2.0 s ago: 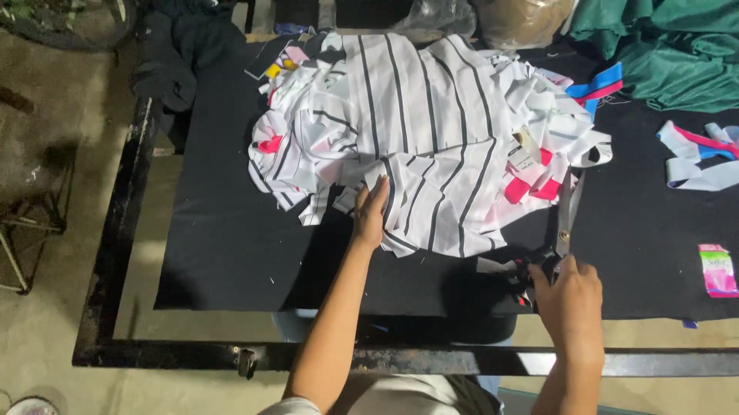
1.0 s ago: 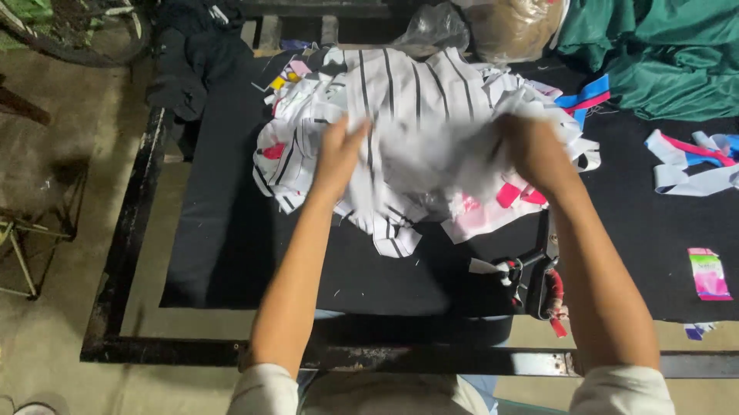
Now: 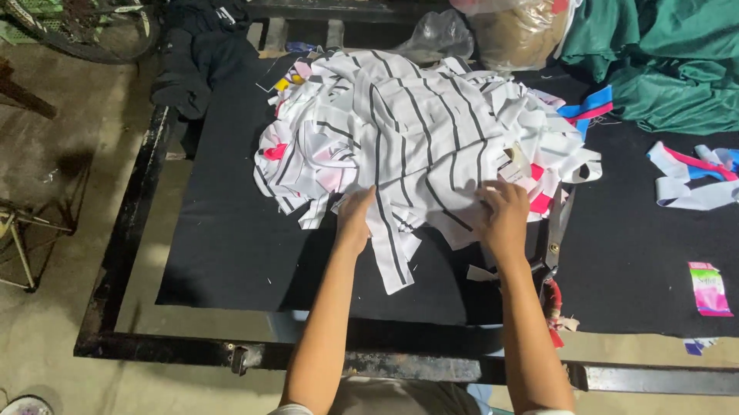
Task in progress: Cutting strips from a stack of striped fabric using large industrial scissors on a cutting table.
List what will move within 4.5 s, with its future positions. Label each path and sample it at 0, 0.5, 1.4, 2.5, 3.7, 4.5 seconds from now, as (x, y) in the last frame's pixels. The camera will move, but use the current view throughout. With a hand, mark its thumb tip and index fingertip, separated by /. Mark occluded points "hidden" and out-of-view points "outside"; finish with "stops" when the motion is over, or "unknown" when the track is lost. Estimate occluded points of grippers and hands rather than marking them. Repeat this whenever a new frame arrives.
white fabric with black stripes: (430, 156) (431, 154) (418, 153) (411, 148) stops
large industrial scissors: (551, 259) (541, 252) (515, 274) (445, 317) (402, 261) (414, 264)
left hand: (378, 192)/(373, 189) (382, 197)/(383, 195) (391, 203)/(384, 223) (373, 195)/(385, 206) (381, 203)/(393, 194) (377, 204)/(387, 188)
right hand: (488, 212)/(477, 195) (515, 283)/(543, 285) (528, 288)/(510, 279) (442, 328)/(441, 333) (433, 311)/(411, 296) (431, 307)/(418, 284)

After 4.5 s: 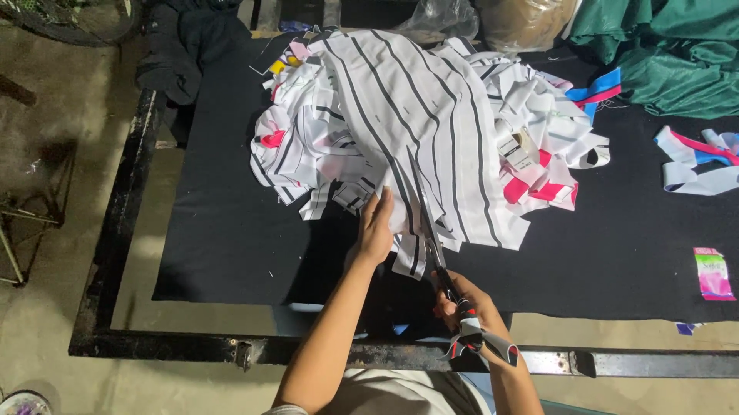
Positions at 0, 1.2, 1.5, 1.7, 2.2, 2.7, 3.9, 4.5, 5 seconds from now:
white fabric with black stripes: (419, 136) (419, 135) (420, 134) (419, 135) (420, 137) (420, 135) (415, 138) (418, 141) (456, 86)
large industrial scissors: (436, 259) (442, 259) (444, 259) (454, 267) (601, 262) (598, 250) (618, 240) stops
left hand: (386, 193)/(395, 176) (385, 195)/(391, 174) (385, 195)/(390, 177) (385, 193)/(387, 181) (377, 189)/(375, 176) (390, 190)/(382, 171) (415, 207)/(392, 192) (388, 155)/(381, 157) (424, 137)/(425, 118)
right hand: (444, 301)/(429, 276) (445, 303)/(432, 280) (443, 300)/(434, 282) (475, 320)/(434, 294) (577, 290)/(572, 277) (552, 268)/(588, 284) (482, 240)/(483, 237) (524, 142)/(515, 153) (610, 197)/(599, 197)

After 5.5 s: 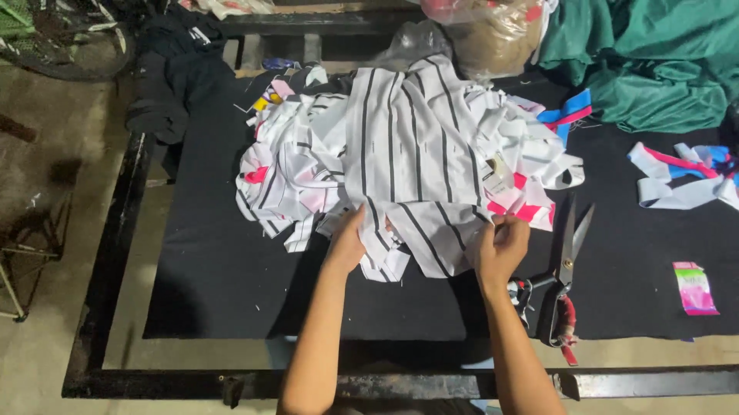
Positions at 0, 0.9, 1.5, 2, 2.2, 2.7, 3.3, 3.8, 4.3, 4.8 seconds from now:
white fabric with black stripes: (416, 167) (414, 162) (425, 157) (425, 155) (427, 158) (428, 168) (423, 163) (429, 140) outside (410, 146)
left hand: (376, 211)/(372, 203) (378, 199)/(373, 227) (394, 211)/(393, 220) (405, 233)/(403, 230) (406, 227)/(403, 232) (407, 263)/(409, 257) (382, 216)/(384, 208) (350, 54)/(339, 109) outside (377, 201)/(378, 197)
right hand: (491, 226)/(497, 227) (444, 236)/(452, 233) (455, 244)/(454, 230) (449, 242)/(445, 231) (450, 248)/(450, 238) (438, 265)/(440, 252) (482, 253)/(478, 230) (502, 108)/(530, 107) outside (467, 218)/(472, 190)

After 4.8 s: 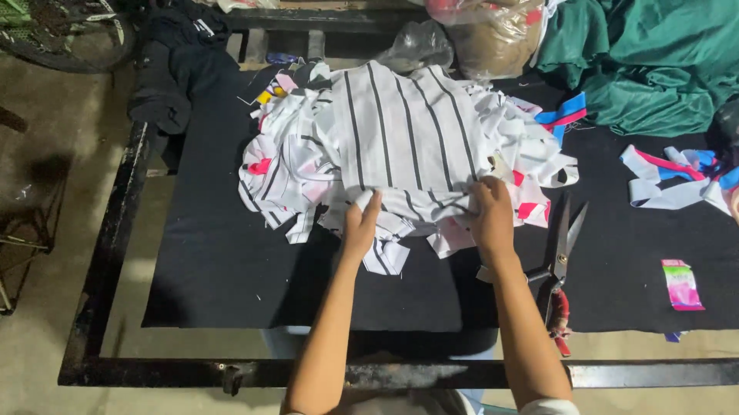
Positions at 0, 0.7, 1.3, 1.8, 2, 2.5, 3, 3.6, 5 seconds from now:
white fabric with black stripes: (410, 144) (404, 146) (407, 154) (406, 162) (404, 163) (406, 160) (423, 85) (418, 142) (405, 136)
left hand: (377, 197)/(378, 194) (392, 203)/(366, 179) (379, 206)/(382, 198) (393, 220)/(389, 240) (374, 216)/(371, 239) (369, 213)/(370, 221) (351, 46)/(333, 26) (371, 199)/(360, 196) (375, 199)/(371, 190)
right hand: (464, 215)/(470, 188) (437, 241)/(436, 213) (416, 246)/(418, 233) (416, 256)/(425, 245) (408, 257)/(416, 242) (443, 241)/(443, 222) (541, 93)/(525, 75) (473, 210)/(473, 196) (429, 192)/(429, 199)

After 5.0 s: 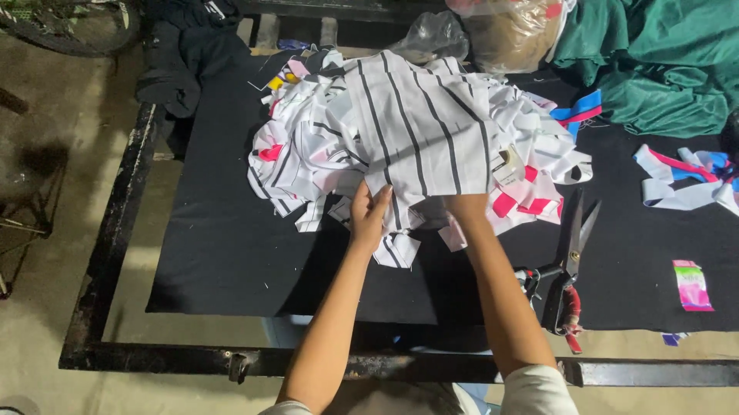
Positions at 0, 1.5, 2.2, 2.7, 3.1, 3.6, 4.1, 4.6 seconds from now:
large industrial scissors: (570, 266) (570, 266) (568, 266) (566, 269) (564, 273) (563, 271) (548, 296) (440, 318)
left hand: (391, 190)/(386, 182) (400, 195)/(395, 192) (394, 199)/(394, 205) (394, 203)/(392, 198) (398, 212)/(391, 219) (396, 198)/(391, 201) (392, 200)/(390, 191) (386, 196)/(386, 184)
right hand: (440, 187)/(440, 195) (450, 217)/(453, 199) (546, 293)/(559, 298) (532, 304)/(558, 304) (546, 299)/(552, 309) (529, 286)/(558, 297) (582, 297)/(531, 289) (473, 359)/(436, 338)

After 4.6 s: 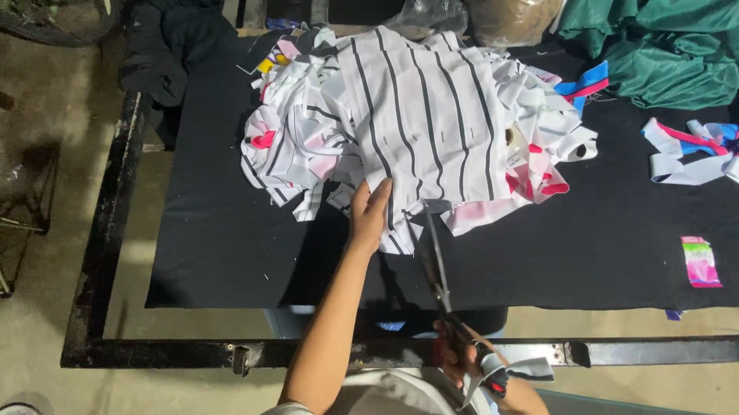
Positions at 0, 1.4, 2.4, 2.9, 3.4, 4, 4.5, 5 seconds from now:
large industrial scissors: (445, 305) (419, 260) (419, 259) (418, 259) (422, 260) (420, 260) (428, 262) (554, 284)
right hand: (478, 345)/(440, 324) (431, 297)/(404, 280) (427, 296)/(404, 283) (424, 293)/(404, 284) (422, 293)/(408, 284) (421, 291)/(407, 285) (446, 301)/(420, 297) (544, 335)/(544, 315)

